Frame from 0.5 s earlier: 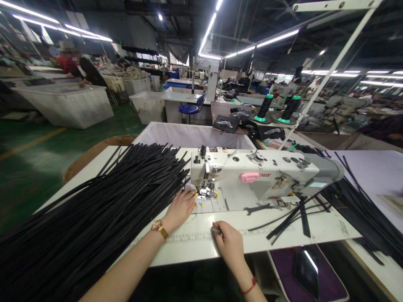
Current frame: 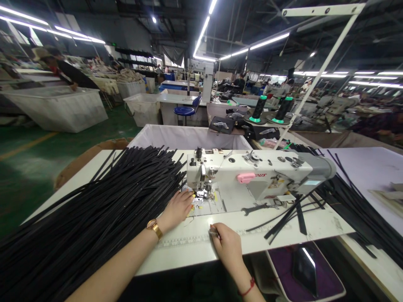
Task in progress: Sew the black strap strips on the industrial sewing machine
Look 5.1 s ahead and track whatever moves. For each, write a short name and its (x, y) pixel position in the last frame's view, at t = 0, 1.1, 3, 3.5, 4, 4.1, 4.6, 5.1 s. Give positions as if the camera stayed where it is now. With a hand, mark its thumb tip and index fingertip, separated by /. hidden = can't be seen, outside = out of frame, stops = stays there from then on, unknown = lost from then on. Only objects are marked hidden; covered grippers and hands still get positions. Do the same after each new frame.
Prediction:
black strap strip: hidden hidden (204, 252) (204, 246) (207, 262) (207, 263) (191, 264) (182, 262)
metal thread snips: (213, 232) (213, 233) (218, 268) (221, 287) outside outside outside (222, 268)
right hand: (215, 231)/(212, 232) (216, 231)/(213, 233) (204, 269)/(198, 258) unknown

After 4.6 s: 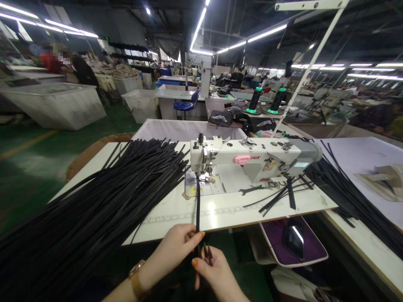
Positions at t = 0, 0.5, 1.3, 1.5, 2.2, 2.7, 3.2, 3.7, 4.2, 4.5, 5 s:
black strap strip: (198, 225) (191, 219) (186, 213) (186, 212) (192, 200) (192, 199) (188, 203) (188, 204) (188, 206) (186, 209) (182, 219)
metal thread snips: (207, 253) (223, 225) (201, 202) (203, 196) (206, 190) (205, 191) (202, 184) (200, 185) (199, 198) (197, 200) (194, 210)
left hand: (202, 234)/(198, 245) (197, 223)/(202, 226) (188, 217)/(187, 233) (188, 217)/(186, 233) (194, 200)/(191, 212) (194, 199)/(192, 210) (190, 206)/(188, 217) (189, 209)/(186, 221) (189, 212)/(187, 223) (188, 215)/(185, 229) (185, 225)/(183, 238)
right hand: (193, 260)/(197, 265) (212, 220)/(208, 231) (189, 203)/(193, 208) (191, 197)/(195, 203) (198, 188)/(201, 199) (196, 189)/(200, 199) (196, 183)/(199, 191) (194, 187)/(198, 193) (190, 199)/(196, 205) (189, 203)/(195, 210) (183, 215)/(191, 220)

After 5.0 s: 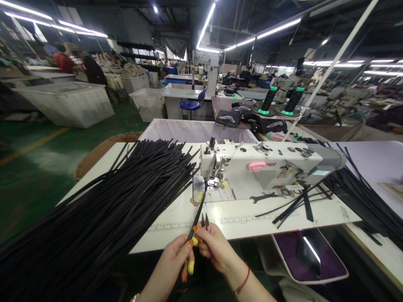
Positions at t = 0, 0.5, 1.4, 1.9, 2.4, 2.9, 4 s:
black strap strip: (192, 232) (190, 262) outside (194, 291) (208, 281) (204, 270) (202, 267)
metal thread snips: (205, 222) (207, 243) (220, 278) outside outside (258, 276) (248, 272)
left hand: (196, 239)/(194, 253) (193, 280)/(194, 290) outside outside outside (203, 296)/outside (200, 280)/(199, 290)
right hand: (194, 227)/(202, 233) (195, 251)/(203, 256) (202, 289)/(201, 288) (206, 295)/outside outside (241, 280)/(235, 278) (227, 269)/(233, 294)

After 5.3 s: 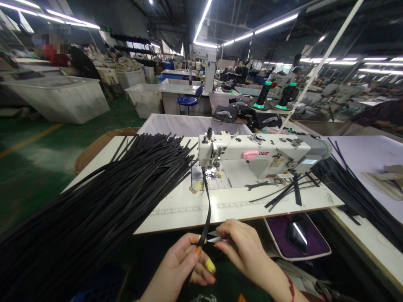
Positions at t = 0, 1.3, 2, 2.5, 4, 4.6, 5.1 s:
black strap strip: (203, 237) (203, 235) (203, 235) (203, 237) (219, 224) (222, 207) (226, 206)
metal thread snips: (217, 237) (214, 237) (212, 239) (217, 240) (229, 219) (238, 227) (248, 231)
left hand: (204, 245)/(207, 245) (204, 244)/(206, 245) (205, 245)/(207, 248) (204, 244)/(205, 248) (217, 245)/(220, 239) (218, 191)/(219, 190) (215, 189)/(215, 186)
right hand: (217, 243)/(217, 238) (213, 243)/(214, 235) (211, 246)/(212, 239) (218, 248)/(217, 238) (220, 222)/(215, 216) (228, 225)/(223, 226) (239, 225)/(238, 229)

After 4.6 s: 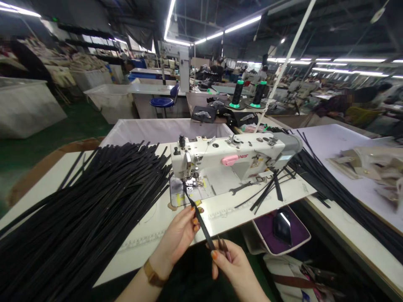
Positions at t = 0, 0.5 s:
black strap strip: (203, 228) (210, 222)
metal thread snips: (223, 248) (235, 247)
right hand: (211, 250)/(206, 251) (225, 243)/(224, 246)

